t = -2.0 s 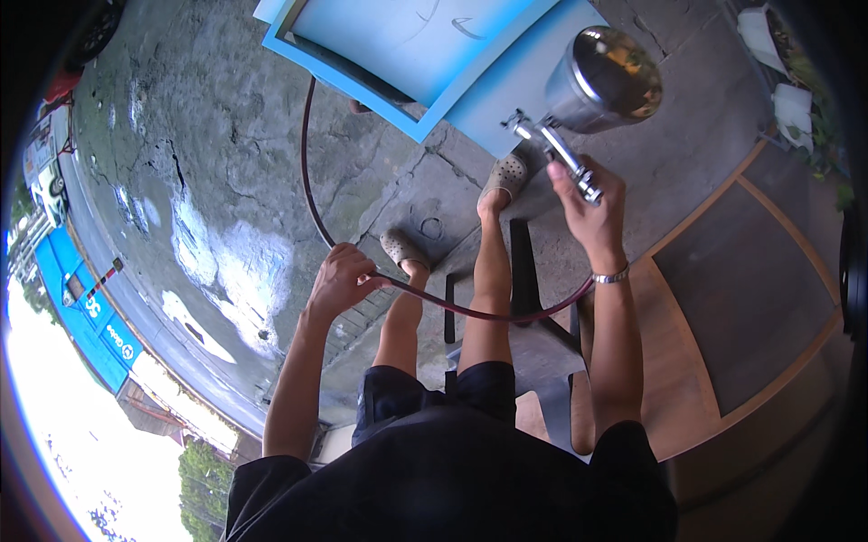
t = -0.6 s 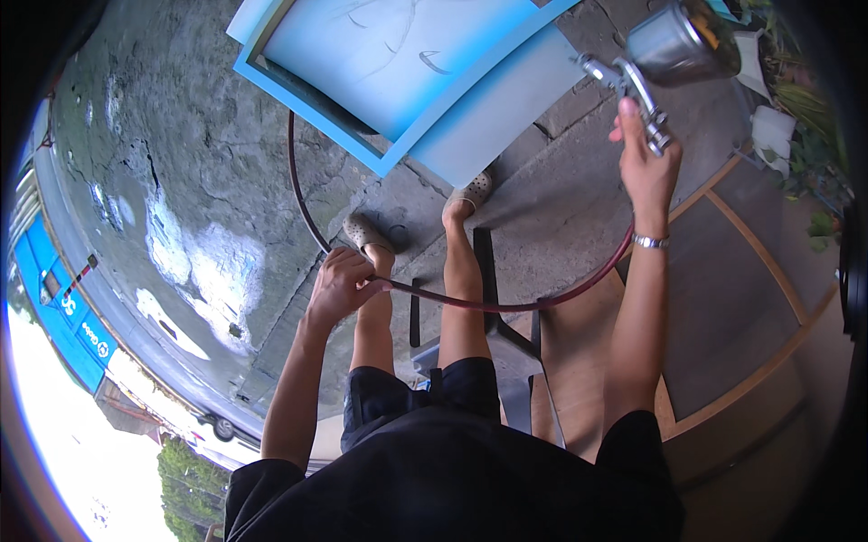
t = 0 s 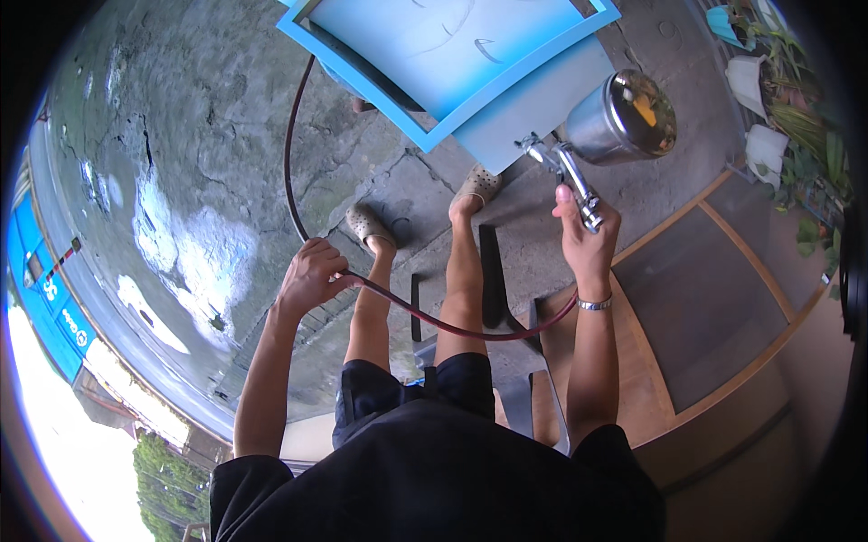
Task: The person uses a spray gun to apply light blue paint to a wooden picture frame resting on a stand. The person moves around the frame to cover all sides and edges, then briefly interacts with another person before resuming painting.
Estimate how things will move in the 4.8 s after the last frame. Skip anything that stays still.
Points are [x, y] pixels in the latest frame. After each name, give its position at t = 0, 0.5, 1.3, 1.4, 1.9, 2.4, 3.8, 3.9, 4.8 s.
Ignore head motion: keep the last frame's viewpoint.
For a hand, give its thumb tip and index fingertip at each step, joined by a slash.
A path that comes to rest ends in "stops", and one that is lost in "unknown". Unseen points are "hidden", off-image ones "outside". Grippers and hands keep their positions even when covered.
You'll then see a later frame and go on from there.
metal spray gun: [594, 135] [502, 196] [678, 41] [701, 47] [806, 164] hidden hidden hidden hidden
red air hose: [400, 305] [372, 320] [435, 293] [446, 284] [343, 317] [145, 271] hidden hidden hidden
left hand: [358, 285]/[339, 274] [344, 298]/[326, 286] [386, 286]/[361, 276] [394, 281]/[369, 272] [322, 267]/[308, 261] [186, 202]/[184, 191] [97, 77]/[109, 69] [94, 56]/[102, 55] unknown
right hand: [558, 189]/[565, 204] [472, 263]/[486, 267] [646, 68]/[642, 102] [669, 62]/[660, 92] [772, 191]/[720, 164] unknown

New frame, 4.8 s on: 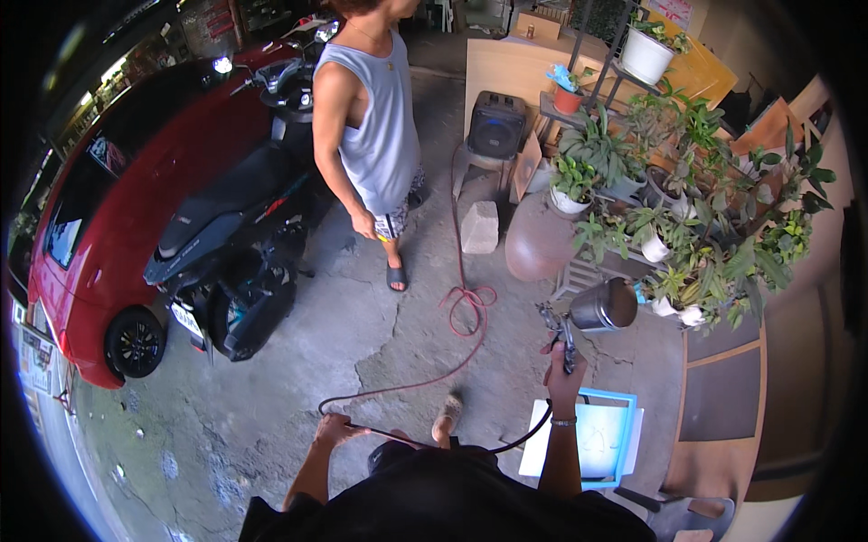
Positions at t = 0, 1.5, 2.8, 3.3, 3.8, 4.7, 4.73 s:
metal spray gun: [586, 314] [456, 94] [471, 43] [482, 45] [484, 46] [487, 54] [487, 52]
red air hose: [393, 436] [341, 162] [417, 80] [448, 39] [456, 40] [452, 48] [452, 46]
left hand: [368, 433]/[346, 432] [350, 142]/[347, 160] [430, 106]/[426, 115] [439, 93]/[437, 99] [451, 90]/[449, 95] [499, 47]/[502, 45] [503, 42]/[506, 39]
right hand: [557, 341]/[546, 349] [436, 106]/[435, 115] [456, 42]/[460, 44] [471, 41]/[471, 49] [474, 41]/[476, 52] [475, 49]/[479, 61] [475, 47]/[479, 59]

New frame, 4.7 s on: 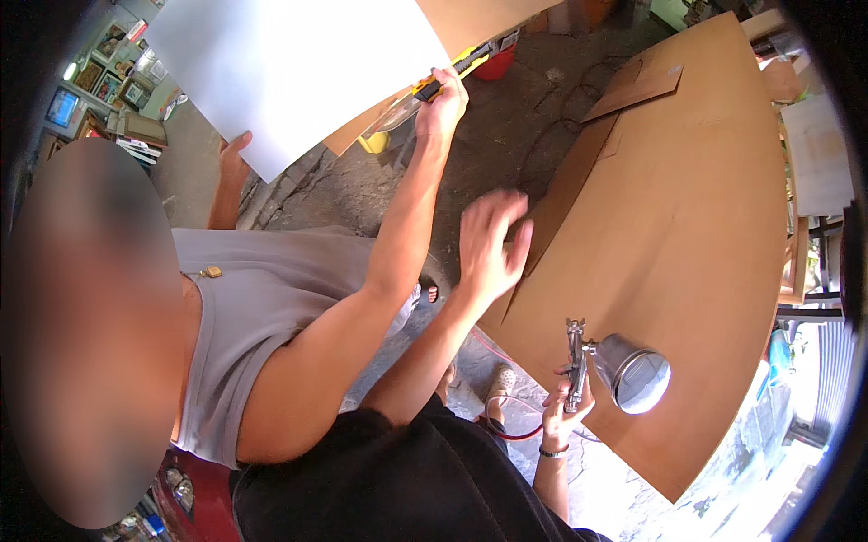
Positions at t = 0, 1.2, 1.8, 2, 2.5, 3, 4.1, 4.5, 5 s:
metal spray gun: [613, 369] [641, 397] [638, 407] [636, 409] [638, 410] [641, 420] [642, 418] [649, 430] [637, 435]
red air hose: [513, 438] [529, 452] [527, 459] [526, 459] [534, 458] [533, 452] [526, 449] [535, 451] [542, 436]
left hand: [524, 226]/[516, 204] [507, 114]/[463, 76] [514, 125]/[471, 86] [513, 132]/[471, 97] [673, 115]/[692, 56] [623, 86]/[618, 53] [396, 87]/[380, 101] [583, 86]/[583, 49] [601, 366]/[623, 379]
right hand: [563, 384]/[569, 363] [595, 411]/[597, 386] [592, 420]/[592, 396] [590, 422]/[587, 401] [590, 413]/[593, 399] [599, 419]/[595, 407] [595, 416]/[593, 404] [600, 422]/[600, 410] [595, 425]/[600, 416]

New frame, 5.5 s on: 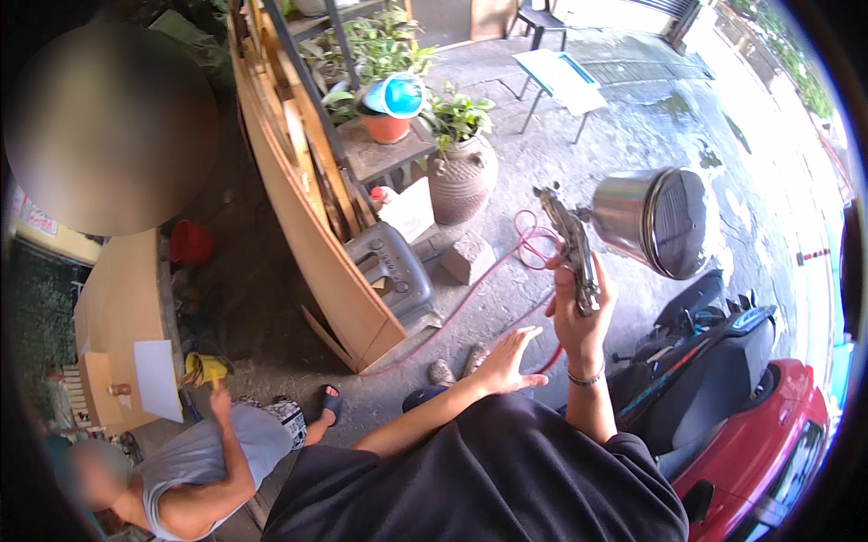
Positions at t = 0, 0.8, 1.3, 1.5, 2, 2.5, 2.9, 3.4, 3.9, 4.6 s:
metal spray gun: [621, 225] [735, 167] [724, 123] [712, 88] [686, 46] [632, 2] outside [551, 14] [564, 46] [569, 56]
red air hose: [545, 367] [618, 270] [646, 199] [647, 159] [650, 108] [644, 74] [631, 54] [615, 41] [618, 46] [620, 45]
left hand: [531, 387]/[529, 348] [534, 284]/[522, 294] [579, 234]/[572, 242] [588, 201]/[583, 206] [607, 158]/[604, 163] [637, 127]/[640, 137] [636, 91]/[641, 97] [629, 71]/[633, 72] [639, 69]/[643, 70] [635, 65]/[638, 67]
right hand: [548, 295]/[553, 280] [712, 175]/[709, 175] [712, 129]/[708, 129] [704, 96]/[700, 97] [681, 53]/[678, 55] [634, 10]/[630, 11] outside [560, 19]/[556, 23] [570, 46]/[563, 49] [574, 54]/[567, 57]

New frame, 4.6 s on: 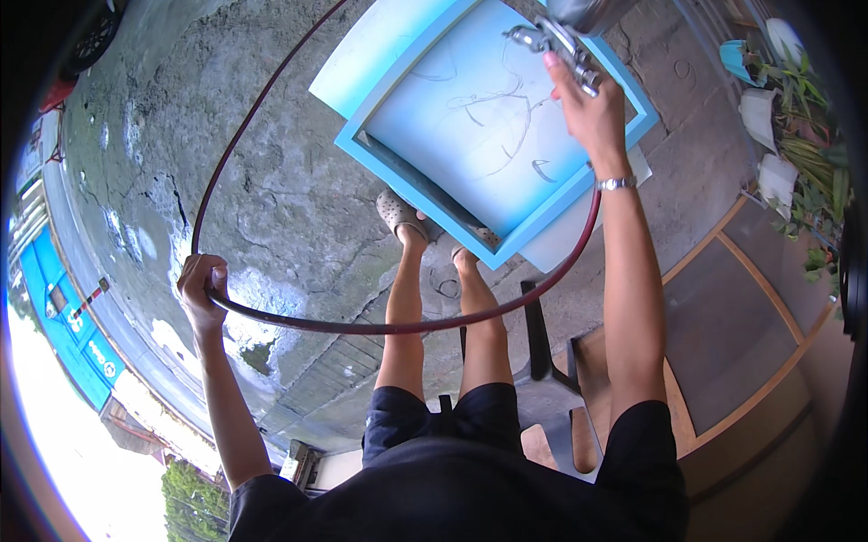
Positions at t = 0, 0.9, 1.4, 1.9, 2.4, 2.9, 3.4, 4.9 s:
metal spray gun: [567, 30] [510, 87] [451, 128] [472, 80] [553, 18] [578, 22] [465, 107] [703, 152]
red air hose: [292, 322] [273, 352] [266, 359] [273, 356] [277, 329] [268, 336] [257, 358] [248, 349]
left hand: [223, 257]/[219, 267] [204, 270]/[205, 274] [203, 274]/[205, 277] [204, 274]/[207, 277] [215, 266]/[216, 268] [210, 265]/[212, 267] [201, 272]/[206, 272] [230, 264]/[223, 268]
right hand: [544, 67]/[555, 87] [479, 143]/[487, 152] [433, 191]/[449, 202] [453, 137]/[470, 145] [537, 38]/[549, 54] [543, 62]/[548, 88] [439, 170]/[455, 181] [612, 183]/[600, 173]

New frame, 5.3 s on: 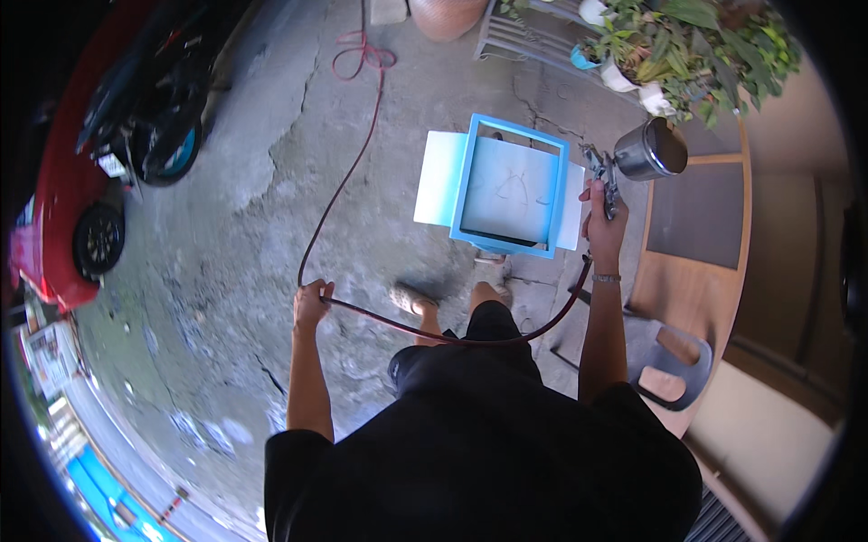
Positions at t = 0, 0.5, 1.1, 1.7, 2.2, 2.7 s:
metal spray gun: [631, 159] [608, 147] [545, 121] [387, 179] [364, 188] [379, 190]
red air hose: [380, 320] [297, 228] [271, 46] outside [356, 26] [375, 53]
left hand: [334, 286]/[326, 291] [268, 197]/[259, 203] [278, 8]/[267, 12] outside [420, 30]/[420, 23] [441, 59]/[436, 57]
right hand: [598, 184]/[589, 195] [562, 154]/[551, 161] [501, 102]/[493, 116] [375, 145]/[368, 145] [358, 161]/[361, 165] [377, 168]/[381, 176]

